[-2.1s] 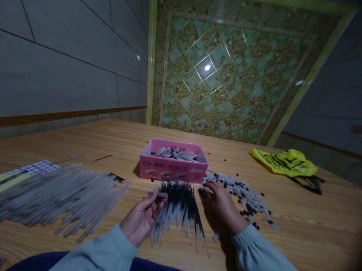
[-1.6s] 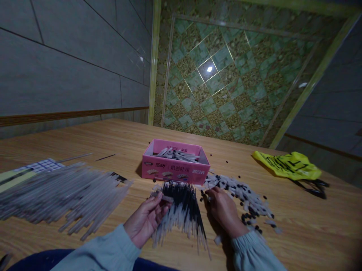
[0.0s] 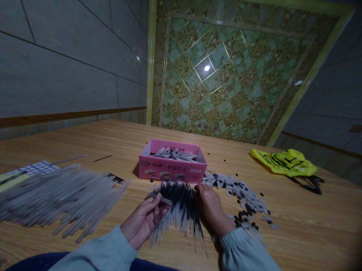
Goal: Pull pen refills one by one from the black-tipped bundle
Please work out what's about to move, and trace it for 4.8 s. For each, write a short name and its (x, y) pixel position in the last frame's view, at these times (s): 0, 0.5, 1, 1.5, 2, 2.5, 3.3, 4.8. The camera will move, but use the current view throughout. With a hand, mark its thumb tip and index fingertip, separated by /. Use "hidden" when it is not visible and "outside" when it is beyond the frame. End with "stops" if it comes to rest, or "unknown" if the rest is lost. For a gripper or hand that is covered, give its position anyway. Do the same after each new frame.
translucent pen barrel: (162, 199) (163, 200) (164, 202) (163, 201) (162, 203) (163, 205) (163, 205) (175, 205)
small black pen tip: hidden (193, 200) (185, 207) (183, 209) (180, 211) (184, 212) (182, 213) hidden
left hand: (161, 198)/(163, 197) (165, 199)/(165, 199) (167, 200)/(167, 199) (167, 200)/(166, 201) (168, 201)/(164, 202) (172, 204)/(165, 206) (170, 203)/(164, 204) (174, 208)/(178, 205)
right hand: (199, 193)/(196, 193) (194, 202)/(192, 200) (188, 210)/(184, 200) (183, 212)/(185, 208) (182, 215)/(184, 212) (183, 208)/(182, 220) (184, 210)/(185, 227) (202, 192)/(199, 186)

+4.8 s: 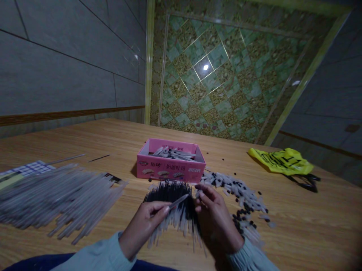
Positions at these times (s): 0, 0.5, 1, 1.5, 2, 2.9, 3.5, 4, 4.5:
translucent pen barrel: (173, 205) (177, 205) (177, 208) (178, 210) (182, 193) (187, 175) (186, 158) hidden hidden
translucent pen barrel: hidden hidden hidden hidden hidden (130, 197) (145, 180) (158, 194) (157, 194)
translucent pen cap: (199, 193) (193, 197) (191, 202) (190, 206) (199, 193) (202, 178) hidden hidden hidden
left hand: (172, 208)/(177, 204) (172, 209)/(177, 206) (173, 212)/(177, 218) (167, 214)/(176, 215) (155, 192)/(156, 188) (125, 202)/(126, 200) (146, 188)/(147, 188) (164, 196)/(161, 197) (164, 195)/(162, 197)
right hand: (200, 191)/(198, 186) (195, 196)/(195, 194) (190, 203)/(189, 199) (189, 205)/(190, 204) (200, 192)/(201, 192) (207, 177)/(208, 175) (200, 164)/(200, 163) (215, 230)/(212, 229) (209, 197)/(205, 194)

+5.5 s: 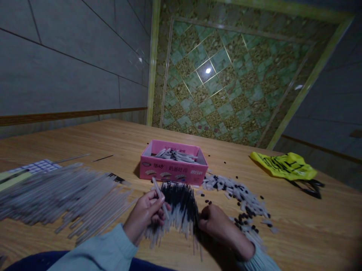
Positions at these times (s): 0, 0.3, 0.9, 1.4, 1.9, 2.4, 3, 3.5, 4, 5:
black-tipped pen refill: (199, 226) (181, 240) (182, 237) (180, 205) hidden hidden hidden hidden hidden hidden
small black pen tip: hidden hidden hidden hidden hidden hidden (203, 198) (184, 214) (183, 215) (188, 213)
left hand: (167, 197)/(164, 198) (156, 196)/(159, 193) (161, 197)/(161, 196) (161, 197)/(161, 197) (156, 196)/(157, 193) (160, 198)/(161, 197) (161, 198)/(161, 197) (168, 200)/(165, 201) stops
right hand: (204, 222)/(206, 226) (188, 252)/(191, 251) (188, 248)/(190, 246) (193, 203)/(195, 220) unknown

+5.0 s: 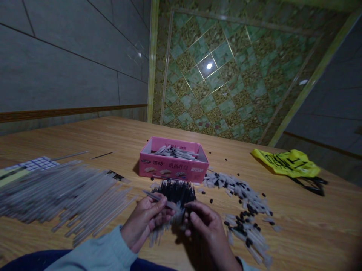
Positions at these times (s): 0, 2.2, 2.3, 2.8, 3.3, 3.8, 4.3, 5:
small black pen tip: (188, 212) (187, 214) (185, 214) (186, 216) (185, 216) (185, 216) (185, 217) (179, 220)
left hand: (170, 200)/(163, 200) (175, 205)/(166, 208) (174, 204)/(166, 207) (173, 203)/(167, 206) (174, 204)/(166, 206) (174, 204)/(167, 207) (174, 204)/(167, 207) (172, 200)/(168, 203)

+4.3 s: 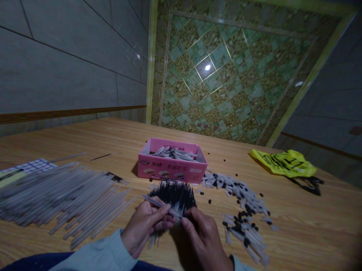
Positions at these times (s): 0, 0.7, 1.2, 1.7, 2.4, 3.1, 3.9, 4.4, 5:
translucent pen barrel: (163, 207) (163, 204) (164, 205) (165, 207) (183, 213) (183, 217) (179, 219) (181, 210) (187, 150)
small black pen tip: (184, 218) (178, 220) (172, 227) (163, 234) hidden hidden hidden hidden hidden
translucent pen cap: hidden hidden hidden hidden (198, 206) (196, 212) (191, 216) (193, 207) (200, 152)
left hand: (173, 205)/(165, 208) (171, 201)/(167, 204) (170, 201)/(170, 202) (171, 203)/(174, 205) (177, 215)/(182, 223) (176, 216)/(178, 230) (176, 222)/(182, 229) (172, 212)/(180, 209) (162, 203)/(166, 207)
right hand: (184, 220)/(184, 228) (197, 208)/(198, 221) (231, 215)/(230, 219) (224, 208)/(229, 213) (201, 205)/(198, 204) (198, 212)/(191, 211) (192, 213)/(192, 214) (198, 204)/(198, 204) (205, 151)/(206, 152)

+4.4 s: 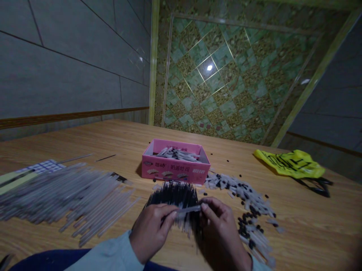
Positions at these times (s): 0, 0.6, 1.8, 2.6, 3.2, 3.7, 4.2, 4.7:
translucent pen barrel: (184, 211) (189, 151) hidden hidden hidden hidden hidden hidden
translucent pen barrel: hidden hidden (133, 197) (160, 198) (161, 199) (154, 192) (154, 192) (170, 207)
black-tipped pen refill: hidden hidden hidden (202, 217) (203, 219) (191, 216) (188, 219) (176, 211)
translucent pen cap: (196, 208) (203, 153) hidden hidden hidden hidden hidden hidden
left hand: (176, 212)/(183, 209) (165, 203)/(170, 207) (130, 201)/(131, 202) (163, 194)/(163, 192) (164, 193)/(164, 193) (153, 190)/(154, 189) (152, 189)/(152, 189) (172, 201)/(168, 199)
right hand: (201, 204)/(201, 204) (208, 152)/(209, 153) (210, 221)/(205, 213) (209, 229)/(211, 231) (212, 227)/(211, 228) (206, 220)/(206, 221) (195, 228)/(203, 227) (188, 219)/(192, 216)

